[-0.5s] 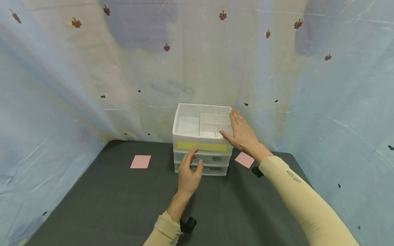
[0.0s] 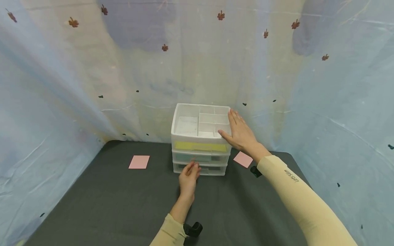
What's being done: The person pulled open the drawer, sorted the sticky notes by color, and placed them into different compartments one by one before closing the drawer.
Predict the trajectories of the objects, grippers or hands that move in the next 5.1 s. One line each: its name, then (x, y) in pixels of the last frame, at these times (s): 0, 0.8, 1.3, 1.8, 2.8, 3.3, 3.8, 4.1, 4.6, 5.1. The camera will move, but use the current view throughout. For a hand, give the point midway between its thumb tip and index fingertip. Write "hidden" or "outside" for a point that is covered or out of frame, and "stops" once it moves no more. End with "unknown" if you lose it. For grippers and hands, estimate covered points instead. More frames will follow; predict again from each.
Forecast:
clear plastic drawer: (201, 170) (199, 169) (200, 169) (200, 170) (200, 177) (200, 180) (200, 184) stops
left hand: (193, 164) (192, 171) (193, 170) (193, 171) (193, 180) (194, 186) (194, 192) (193, 195) stops

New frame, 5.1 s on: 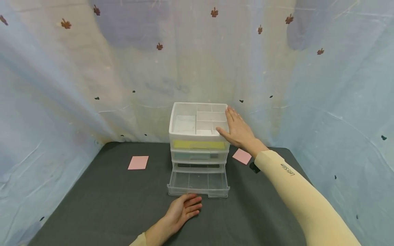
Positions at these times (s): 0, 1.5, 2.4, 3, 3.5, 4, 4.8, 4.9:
left hand: (191, 196) (161, 161) (133, 158) (130, 158) (132, 159) stops

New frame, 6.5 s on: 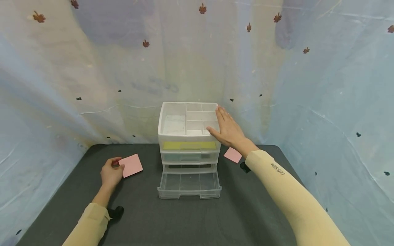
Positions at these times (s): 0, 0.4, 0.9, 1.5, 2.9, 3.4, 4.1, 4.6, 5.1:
pink sticky note pad: (130, 165) (132, 165) (139, 164) (152, 164) (190, 171) (201, 175) (206, 183) stops
left hand: (117, 163) (119, 163) (125, 163) (139, 163) (180, 167) (193, 169) (199, 176) (200, 182) (200, 184)

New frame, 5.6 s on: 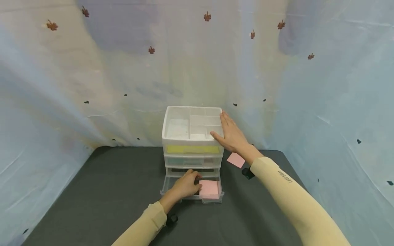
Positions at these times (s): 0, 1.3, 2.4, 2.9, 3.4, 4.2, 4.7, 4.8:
pink sticky note pad: hidden (280, 182) (280, 182) (275, 182) (276, 185) (276, 191) stops
left hand: (200, 183) (164, 127) (166, 127) unknown
right hand: (214, 122) (255, 148) (277, 178) (275, 179) (274, 181) (272, 186) stops

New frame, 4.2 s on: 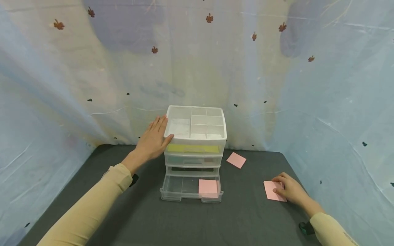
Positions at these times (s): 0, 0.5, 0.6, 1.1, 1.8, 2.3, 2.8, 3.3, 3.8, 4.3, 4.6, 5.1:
pink sticky note pad: (275, 191) (274, 192) (273, 192) (267, 187) (249, 175) (236, 172) (220, 171) (206, 176) (196, 179) (190, 184) stops
right hand: (271, 186) (271, 185) (271, 185) (267, 180) (251, 170) (238, 166) (223, 166) (208, 170) (197, 173) (188, 177) stops

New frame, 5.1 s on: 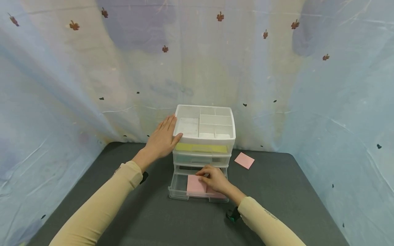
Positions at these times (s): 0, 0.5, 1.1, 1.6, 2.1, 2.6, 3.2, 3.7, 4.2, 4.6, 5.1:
right hand: (194, 178) (197, 179) (197, 182) (196, 180) (204, 172) (226, 162) (248, 154) (251, 155) (249, 157) (246, 159) (246, 161)

